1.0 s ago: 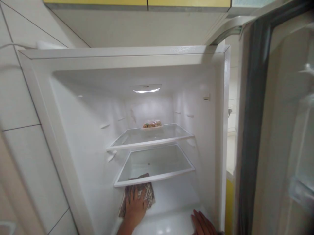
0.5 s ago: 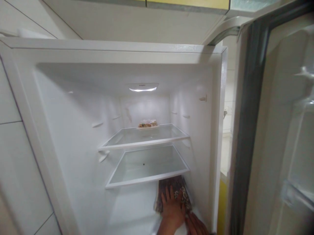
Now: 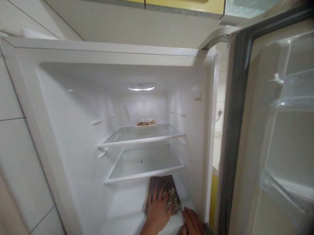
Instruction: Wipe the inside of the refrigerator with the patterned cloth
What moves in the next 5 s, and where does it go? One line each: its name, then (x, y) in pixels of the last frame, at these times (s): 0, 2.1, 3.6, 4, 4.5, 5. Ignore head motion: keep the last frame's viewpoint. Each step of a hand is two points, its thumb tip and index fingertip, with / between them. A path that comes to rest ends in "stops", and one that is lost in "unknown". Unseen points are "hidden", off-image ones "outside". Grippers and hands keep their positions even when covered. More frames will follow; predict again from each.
brown patterned cloth: (161, 193) (186, 182) hidden (192, 192) (179, 169) (173, 157)
left hand: (172, 205)/(169, 193) (176, 195)/(176, 180) (131, 217)/(134, 203) (131, 216)/(133, 202) (131, 217)/(134, 202) (130, 221)/(134, 204)
right hand: (189, 224)/(182, 214) (182, 188)/(174, 177) unknown

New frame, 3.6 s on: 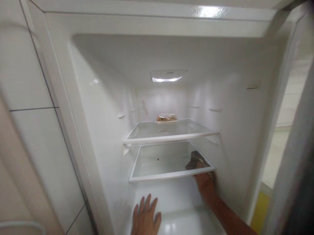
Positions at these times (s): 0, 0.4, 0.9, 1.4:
brown patterned cloth: hidden (223, 195) (202, 168) (193, 155)

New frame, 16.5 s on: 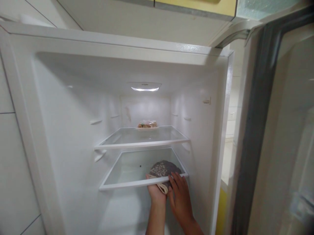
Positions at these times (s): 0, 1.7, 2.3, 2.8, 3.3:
brown patterned cloth: (164, 174) (143, 165) (170, 162) (152, 159) (130, 166)
left hand: (149, 172)/(160, 166) (134, 163)/(139, 157) (162, 157)/(167, 153) (145, 157)/(147, 151) (120, 167)/(123, 159)

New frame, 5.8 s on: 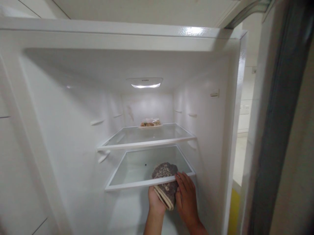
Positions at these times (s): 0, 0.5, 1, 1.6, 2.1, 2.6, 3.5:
brown patterned cloth: (165, 182) (124, 200) (115, 178) (150, 173) (147, 177) (152, 168) (175, 162)
left hand: (158, 178)/(167, 172) (109, 204)/(117, 191) (126, 195)/(123, 181) (169, 181)/(165, 172) (121, 200)/(122, 185) (117, 204)/(121, 188) (119, 202)/(121, 187)
right hand: (180, 191)/(175, 177) (180, 190)/(175, 178) (179, 189)/(174, 178) (180, 183)/(174, 176) (153, 172)/(149, 164) (133, 173)/(142, 163) (162, 169)/(164, 160)

